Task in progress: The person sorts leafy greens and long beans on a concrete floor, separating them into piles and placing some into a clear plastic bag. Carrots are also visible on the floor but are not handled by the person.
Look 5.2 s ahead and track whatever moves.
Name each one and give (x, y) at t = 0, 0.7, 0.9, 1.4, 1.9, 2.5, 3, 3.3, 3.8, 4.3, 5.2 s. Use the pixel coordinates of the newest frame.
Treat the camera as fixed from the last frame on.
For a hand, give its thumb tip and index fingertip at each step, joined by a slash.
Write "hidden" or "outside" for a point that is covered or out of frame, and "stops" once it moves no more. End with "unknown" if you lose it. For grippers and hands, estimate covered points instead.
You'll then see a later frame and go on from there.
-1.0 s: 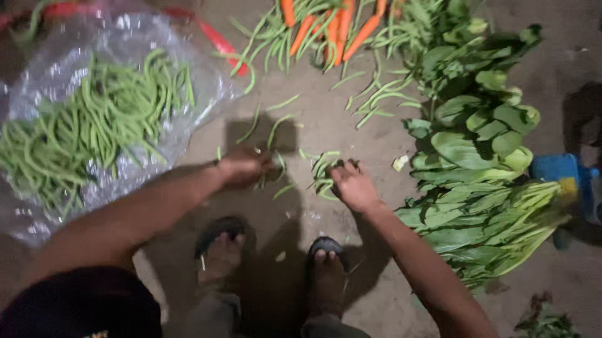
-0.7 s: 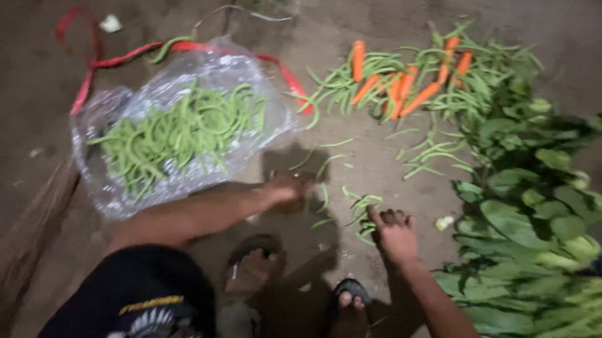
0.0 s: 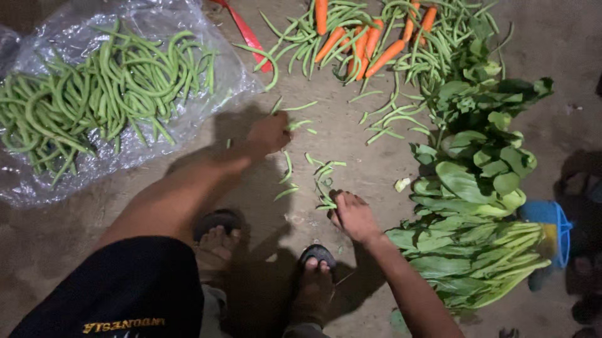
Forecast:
handful of green beans: (293, 122) (247, 121) (265, 120) (272, 80) (294, 92) (334, 166) (324, 152) (254, 68) (185, 53) (187, 60) hidden
small bunch of green beans: (327, 197) (308, 132) (290, 120) (394, 131) (373, 185) (363, 173) hidden hidden hidden hidden hidden
tangled clump of green beans: (306, 38) (306, 38) (306, 38) (306, 38) (306, 38) (306, 38) (306, 38) (306, 38) (306, 38) (306, 38) (338, 22)
tapered carrot: (373, 42) (373, 42) (373, 42) (373, 42) (373, 42) (373, 42) (373, 42) (373, 42) (373, 42) (373, 42) (360, 93)
long thin carrot: (386, 57) (386, 57) (386, 57) (386, 57) (386, 57) (386, 57) (386, 57) (386, 57) (386, 57) (386, 57) (374, 85)
orange carrot: (358, 53) (358, 53) (358, 53) (358, 53) (358, 53) (358, 53) (358, 53) (358, 53) (358, 53) (358, 53) (342, 88)
small carrot: (330, 44) (330, 44) (330, 44) (330, 44) (330, 44) (330, 44) (330, 44) (330, 44) (330, 44) (330, 44) (308, 67)
left hand: (294, 131)/(286, 119) (245, 128)/(253, 111) (263, 128)/(260, 105) (283, 82)/(275, 60) (304, 99)/(301, 100) (342, 178)/(339, 173) (339, 157)/(340, 156) (271, 73)/(268, 74) (188, 65)/(139, 22) (200, 71)/(160, 32) (320, 43)/(321, 16)
right hand: (331, 214)/(337, 199) (312, 145)/(315, 122) (295, 126)/(290, 106) (382, 129)/(396, 131) (375, 180)/(365, 178) (358, 170)/(351, 172) (351, 147)/(325, 150) (342, 160)/(331, 155) (344, 188)/(341, 188) (354, 171)/(358, 167) (313, 57)/(327, 38)

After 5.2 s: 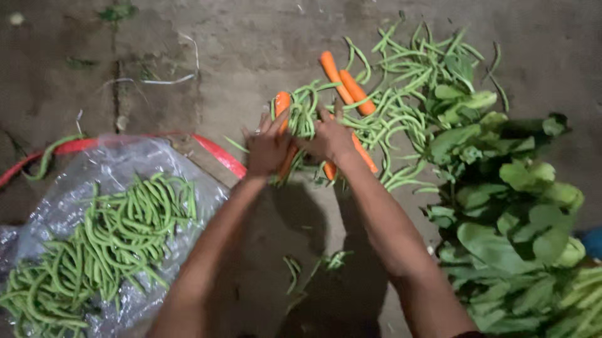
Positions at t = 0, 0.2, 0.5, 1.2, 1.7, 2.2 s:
tangled clump of green beans: (303, 117) (314, 197) (301, 305) stops
thick carrot: (282, 111) (299, 172) (306, 238) (345, 236) (328, 230) (306, 222)
tapered carrot: (350, 165) (351, 175) (362, 273) (394, 245) (336, 234) (327, 233)
long thin carrot: (363, 153) (383, 196) (390, 210) stops
orange carrot: (329, 167) (346, 215) (374, 293) (374, 293) (374, 293) hidden
small carrot: (288, 161) (298, 207) (291, 283) (291, 283) hidden hidden
left hand: (295, 129)/(289, 103) (298, 195)/(297, 162) (298, 253)/(305, 232) (349, 258)/(346, 233) (341, 254)/(338, 224) (294, 179)/(318, 169)
right hand: (292, 145)/(303, 117) (312, 212)/(326, 178) (376, 253)/(378, 240) (392, 269)/(394, 262) (327, 264)/(339, 235) (317, 250)/(296, 270)

